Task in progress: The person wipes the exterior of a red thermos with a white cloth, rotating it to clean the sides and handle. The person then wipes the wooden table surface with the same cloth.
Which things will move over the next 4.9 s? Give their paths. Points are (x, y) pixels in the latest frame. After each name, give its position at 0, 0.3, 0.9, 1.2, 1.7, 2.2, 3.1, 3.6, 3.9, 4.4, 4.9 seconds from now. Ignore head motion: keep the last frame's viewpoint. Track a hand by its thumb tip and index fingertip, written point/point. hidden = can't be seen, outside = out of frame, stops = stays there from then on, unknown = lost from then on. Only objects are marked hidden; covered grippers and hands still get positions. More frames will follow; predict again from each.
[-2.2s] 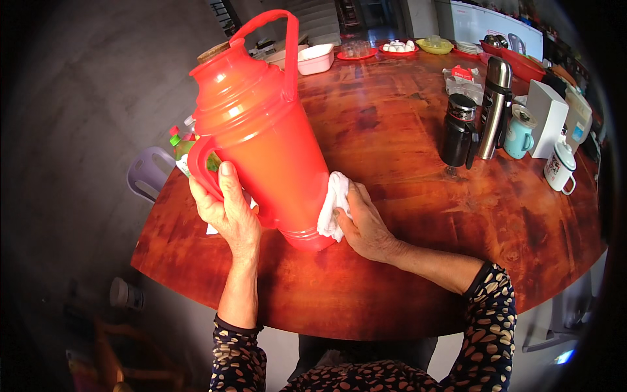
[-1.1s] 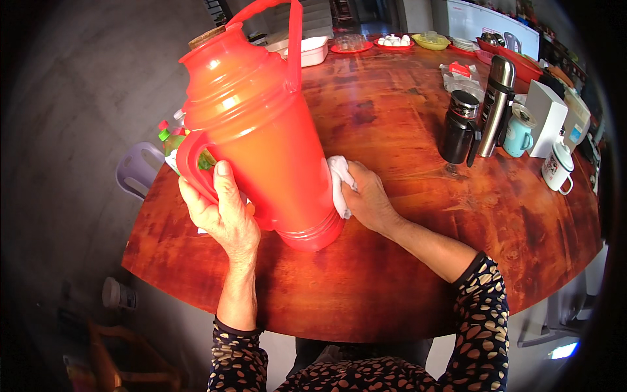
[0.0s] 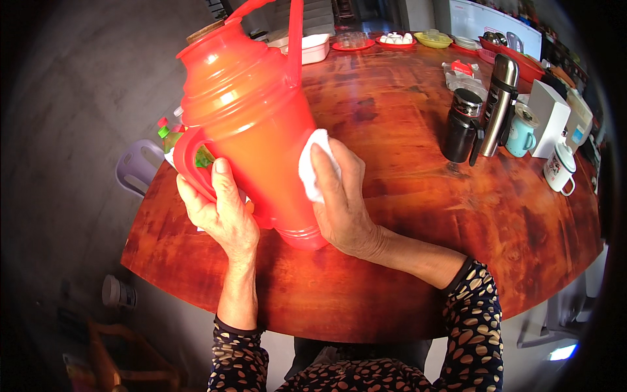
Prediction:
red thermos: (266, 145) (265, 144) (265, 140) (261, 141) (262, 143) (259, 133) (259, 134) (266, 144) (268, 141) (262, 143) (269, 153)
small white cloth: (312, 165) (319, 130) (310, 163) (294, 129) (303, 188) (263, 148) (255, 160) (299, 220) (325, 198) (327, 168) (318, 177)
left hand: (212, 159)/(200, 150) (215, 161)/(204, 152) (220, 160)/(204, 149) (220, 161)/(203, 148) (223, 160)/(207, 149) (215, 166)/(206, 153) (205, 189)/(218, 180) (212, 188)/(225, 189) (260, 181)/(222, 181) (219, 182)/(220, 163) (202, 180)/(226, 154)
right hand: (317, 182)/(318, 144) (326, 145)/(320, 101) (319, 172)/(307, 151) (305, 147)/(291, 119) (309, 201)/(291, 190) (279, 173)/(253, 152) (262, 197)/(249, 181) (308, 232)/(291, 225) (334, 206)/(319, 190) (329, 167)/(319, 137) (319, 187)/(317, 154)

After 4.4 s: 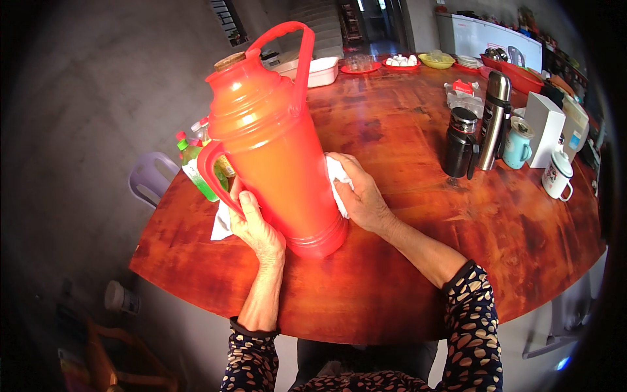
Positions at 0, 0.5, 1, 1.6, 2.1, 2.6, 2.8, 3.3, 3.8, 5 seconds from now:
red thermos: (279, 159) (285, 168) (287, 171) (286, 171) (282, 183) (282, 165) (281, 174) (281, 169) hidden (305, 175)
small white cloth: (337, 182) (329, 187) (332, 144) (317, 131) (239, 126) (271, 174) (291, 135) (305, 158) (343, 123) (318, 105)
left hand: (240, 191)/(240, 175) (224, 188)/(246, 167) (225, 188)/(240, 167) (232, 185)/(250, 172) (234, 184)/(248, 172) (230, 189)/(238, 181) (224, 191)/(243, 187) (230, 177)/(250, 175) unknown
right hand: (339, 182)/(330, 155) (330, 197)/(329, 167) (333, 156)/(324, 120) (325, 136)/(315, 98) (267, 144)/(224, 109) (292, 178)/(277, 151) (311, 148)/(287, 117) (317, 166)/(304, 133) (348, 126)/(337, 95) (322, 107)/(311, 87)

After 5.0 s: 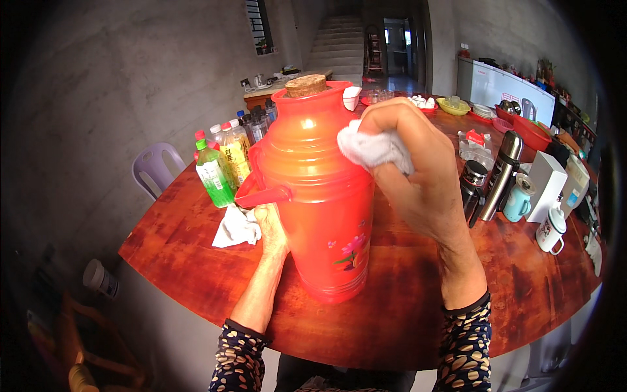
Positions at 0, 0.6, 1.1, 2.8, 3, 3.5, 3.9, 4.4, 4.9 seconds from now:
red thermos: (321, 201) (313, 202) (324, 197) (293, 191) (301, 191) (307, 195) (315, 196) (310, 189) (300, 190)
small white cloth: (372, 147) (343, 179) (345, 186) (353, 226) (377, 195) (339, 248) (365, 202) (365, 205) (357, 199)
left hand: (270, 188)/(288, 193) (271, 190)/(289, 195) (277, 189)/(293, 193) (259, 188)/(260, 188) (265, 188)/(265, 189) (268, 213)/(252, 208) (348, 250)/(271, 196) (315, 240)/(274, 182) (306, 246)/(273, 189)
right hand: (374, 149)/(371, 130) (347, 191)/(337, 172) (353, 202)/(338, 182) (344, 244)/(353, 223) (373, 216)/(381, 178) (347, 256)/(338, 245) (365, 198)/(355, 179) (363, 211)/(366, 182) (355, 222)/(364, 180)

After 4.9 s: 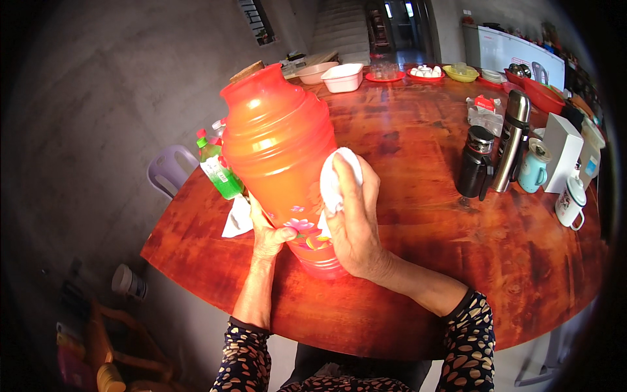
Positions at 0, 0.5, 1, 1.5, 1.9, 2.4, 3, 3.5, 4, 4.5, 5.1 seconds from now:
red thermos: (289, 174) (294, 175) (292, 171) (297, 173) (298, 154) (300, 171) (297, 167) (304, 171) (299, 171) (293, 172) (290, 173)
small white cloth: (337, 179) (345, 143) (318, 164) (341, 146) (283, 187) (362, 170) (291, 215) (294, 219) (340, 185) (359, 211) (348, 218)
left hand: (295, 230)/(266, 176) (297, 232)/(271, 184) (299, 232)/(271, 177) (309, 232)/(271, 171) (312, 229)/(270, 171) (305, 231)/(272, 174) (280, 212)/(272, 176) (239, 215)/(273, 171) (286, 225)/(270, 176) (286, 222)/(270, 185) (281, 219)/(263, 181)
right hand: (339, 203)/(340, 158) (344, 131)/(336, 111) (317, 183)/(312, 152) (335, 155)/(334, 127) (297, 201)/(283, 169) (360, 174)/(358, 162) (307, 221)/(289, 204) (300, 236)/(285, 228) (330, 203)/(338, 171) (350, 237)/(366, 193) (349, 236)/(349, 209)

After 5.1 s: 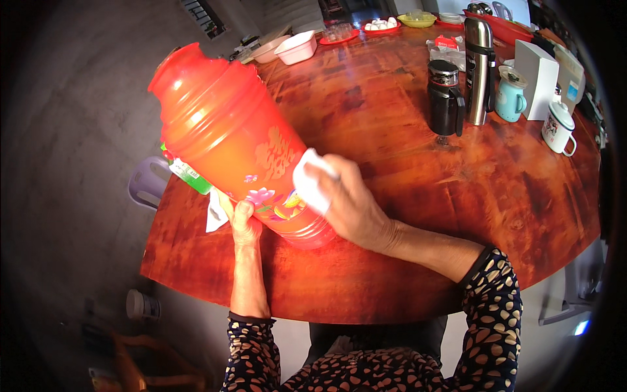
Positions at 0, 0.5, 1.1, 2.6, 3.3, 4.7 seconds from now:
red thermos: (247, 152) (248, 148) (246, 155) (253, 142) (265, 125) (258, 145)
small white cloth: (312, 181) (311, 177) (302, 130) (287, 236) (242, 189) (322, 131)
left hand: (246, 200)/(224, 167) (246, 205)/(234, 173) (245, 205)/(229, 176) (210, 197)/(225, 153) (193, 196)/(238, 151) (271, 205)/(219, 161)
right hand: (318, 200)/(309, 172) (316, 197)/(311, 158) (300, 134)/(299, 140) (306, 246)/(287, 236) (257, 223)/(242, 207) (306, 129)/(296, 129)

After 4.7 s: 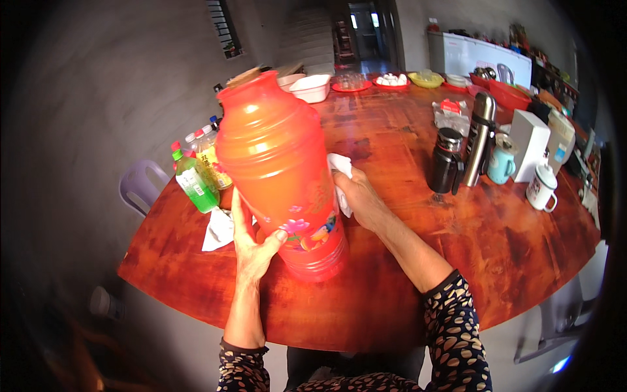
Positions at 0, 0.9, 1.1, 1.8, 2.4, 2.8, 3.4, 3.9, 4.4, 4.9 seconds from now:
red thermos: (284, 178) (347, 124) (363, 127) (372, 128) (381, 133) stops
small white cloth: (341, 176) (396, 130) (407, 129) (411, 132) (455, 110) (321, 204) (264, 256) (294, 272) (224, 314) (207, 327)
larger crumpled white rag: (219, 230) (219, 230) (219, 230) (219, 230) (219, 230) (219, 230) (219, 230) (230, 227) (297, 196) (305, 264)
left hand: (292, 236)/(241, 185) (370, 182)/(322, 130) (383, 174)/(340, 125) (389, 171)/(352, 125) (322, 194)/(302, 172) (276, 260)/(271, 252) (276, 260)/(258, 233) (299, 282)/(296, 264) (229, 311)/(220, 312) (217, 317)/(210, 318)
right hand: (327, 173)/(316, 170) (378, 150)/(374, 115) (391, 143)/(389, 110) (395, 141)/(395, 115) (447, 96)/(445, 90) (326, 211)/(318, 196) (274, 273)/(259, 239) (230, 242)/(222, 234) (287, 208)/(290, 192) (308, 300)/(295, 270)

